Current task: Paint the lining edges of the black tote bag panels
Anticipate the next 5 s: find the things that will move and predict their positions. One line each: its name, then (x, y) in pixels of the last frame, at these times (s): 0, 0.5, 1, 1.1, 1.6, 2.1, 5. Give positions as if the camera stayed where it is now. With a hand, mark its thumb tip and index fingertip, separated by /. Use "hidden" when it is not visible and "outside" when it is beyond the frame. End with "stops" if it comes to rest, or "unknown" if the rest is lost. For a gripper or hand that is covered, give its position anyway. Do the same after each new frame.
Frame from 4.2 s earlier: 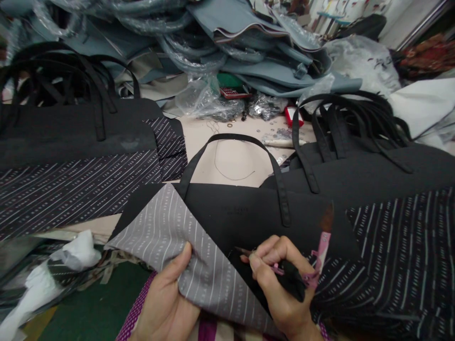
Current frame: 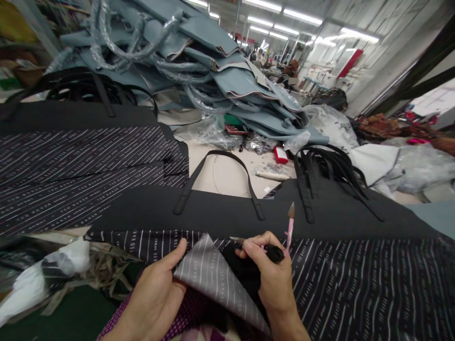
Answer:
pink brush, pointed tool and black cloth bunch: (275, 254) (263, 262) (262, 263) (260, 264) (271, 266) (269, 267) (276, 277)
black tote panel with striped lining: (210, 237) (208, 244) (210, 249) (209, 249) (210, 253) (210, 253) (99, 155)
left hand: (192, 242)/(196, 236) (194, 244)/(202, 243) (195, 250)/(201, 246) (196, 253)/(200, 245) (192, 251)/(199, 244) (192, 251)/(195, 243) unknown
right hand: (245, 241)/(250, 253) (234, 247)/(240, 262) (235, 248)/(239, 263) (233, 249)/(237, 264) (242, 252)/(247, 269) (240, 254)/(246, 269) (244, 264)/(252, 280)

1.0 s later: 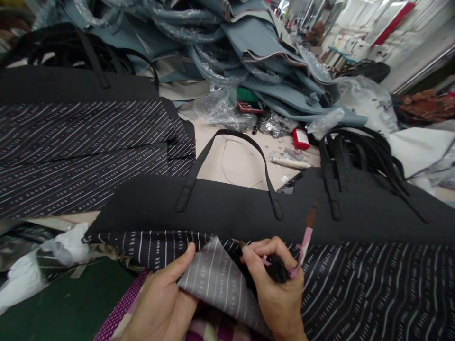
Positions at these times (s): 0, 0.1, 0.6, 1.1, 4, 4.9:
pink brush, pointed tool and black cloth bunch: (283, 268) (282, 269) (296, 274) (292, 274) (300, 286) (310, 315)
black tote panel with striped lining: (217, 237) (216, 237) (217, 241) (217, 241) (95, 133) (95, 133)
black tote panel with striped lining: (384, 249) (384, 249) (384, 249) (384, 249) hidden (221, 252)
right hand: (249, 247)/(254, 265) (247, 248)/(252, 266) (258, 253)/(264, 273) (255, 254)/(263, 272) (261, 267)/(270, 286) (267, 282)/(275, 305)

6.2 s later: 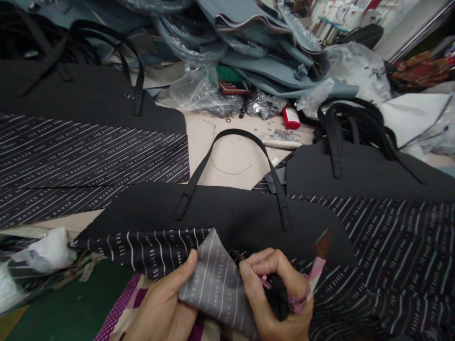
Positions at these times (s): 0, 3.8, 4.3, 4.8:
pink brush, pointed tool and black cloth bunch: (286, 296) (289, 269) (298, 276) (308, 283)
black tote panel with striped lining: (220, 244) (64, 136) stops
black tote panel with striped lining: (384, 213) (222, 245) (218, 230) (222, 235)
left hand: (200, 249)/(210, 243) (158, 267)/(165, 243) (197, 236)/(207, 231) (196, 242)/(202, 232)
right hand: (248, 269)/(254, 287) (250, 251)/(262, 272) (259, 252)/(266, 273) (265, 257)/(272, 278)

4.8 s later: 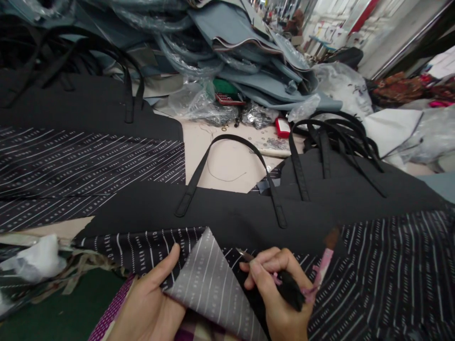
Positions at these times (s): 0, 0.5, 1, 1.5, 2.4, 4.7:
pink brush, pointed tool and black cloth bunch: (296, 287) (288, 284) (283, 283) (281, 286) (286, 290) (288, 262)
black tote panel with striped lining: (217, 242) (217, 240) (216, 241) (214, 244) (215, 245) (59, 143)
black tote panel with striped lining: (380, 227) (380, 227) (380, 227) (380, 227) (380, 227) (203, 256)
left hand: (190, 248)/(196, 239) (200, 243)/(207, 237) (200, 249)/(207, 240) (201, 250)/(206, 240) (201, 252)/(207, 246) (144, 271)/(144, 249)
right hand: (256, 263)/(262, 283) (252, 259)/(256, 279) (248, 260)/(254, 282) (247, 261)/(253, 279) (250, 265)/(256, 288) (251, 247)/(261, 261)

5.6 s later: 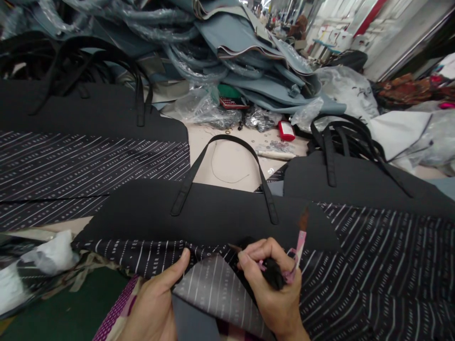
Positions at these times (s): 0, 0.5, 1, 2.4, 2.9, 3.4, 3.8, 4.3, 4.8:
pink brush, pointed tool and black cloth bunch: (279, 271) (268, 272) (287, 274) (394, 194) (338, 154) (356, 191) (298, 261) (292, 262) (301, 268)
black tote panel with striped lining: (212, 246) (211, 248) (209, 249) hidden (81, 156) stops
black tote panel with striped lining: (380, 223) (380, 223) (380, 223) (380, 223) (359, 222) (293, 250) (220, 250) (230, 230) (230, 235)
right hand: (246, 253)/(251, 271) (235, 257)/(241, 273) (251, 255)/(259, 276) (354, 176)/(362, 190) (325, 143)/(325, 150) (315, 182)/(322, 191) (264, 244)/(271, 262) (257, 244)/(265, 261) (263, 248)/(270, 266)

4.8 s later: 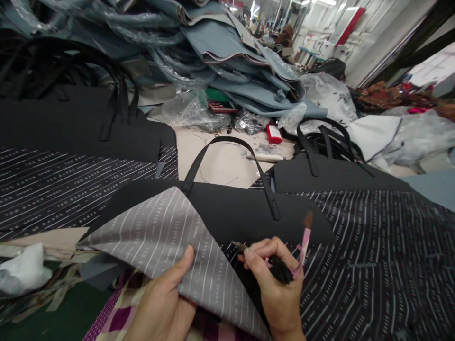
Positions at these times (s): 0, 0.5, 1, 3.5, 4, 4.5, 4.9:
pink brush, pointed tool and black cloth bunch: (286, 269) (281, 269) (278, 274) (303, 173) (312, 216) (328, 227) (280, 260)
black tote panel with striped lining: (217, 240) (217, 241) (217, 243) (38, 156) stops
black tote panel with striped lining: (373, 213) (373, 213) (373, 213) (279, 232) (277, 244) (230, 240) (220, 250)
left hand: (198, 242)/(202, 232) (200, 245)/(204, 236) (197, 253)/(203, 245) (232, 245)/(213, 219) unknown
right hand: (250, 251)/(257, 269) (247, 252)/(253, 270) (243, 254)/(247, 272) (277, 171)/(287, 179) (283, 216)/(292, 220) (287, 213)/(280, 213) (246, 243)/(254, 257)

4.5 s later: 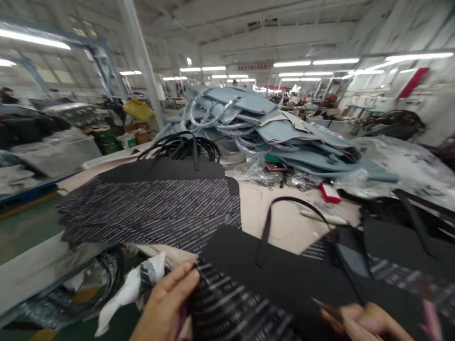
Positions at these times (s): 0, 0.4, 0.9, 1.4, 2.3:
pink brush, pointed tool and black cloth bunch: (425, 320) outside outside outside outside
black tote panel with striped lining: (284, 305) (278, 310) (278, 298) (274, 302) (272, 307)
left hand: (204, 269)/(206, 268) (228, 290)/(225, 276) (255, 286)/(258, 282) (249, 292)/(254, 284) (249, 300)/(253, 289)
right hand: (361, 284)/(352, 284) (313, 307)/(324, 331) (319, 320)/outside (315, 334)/outside (298, 332)/outside

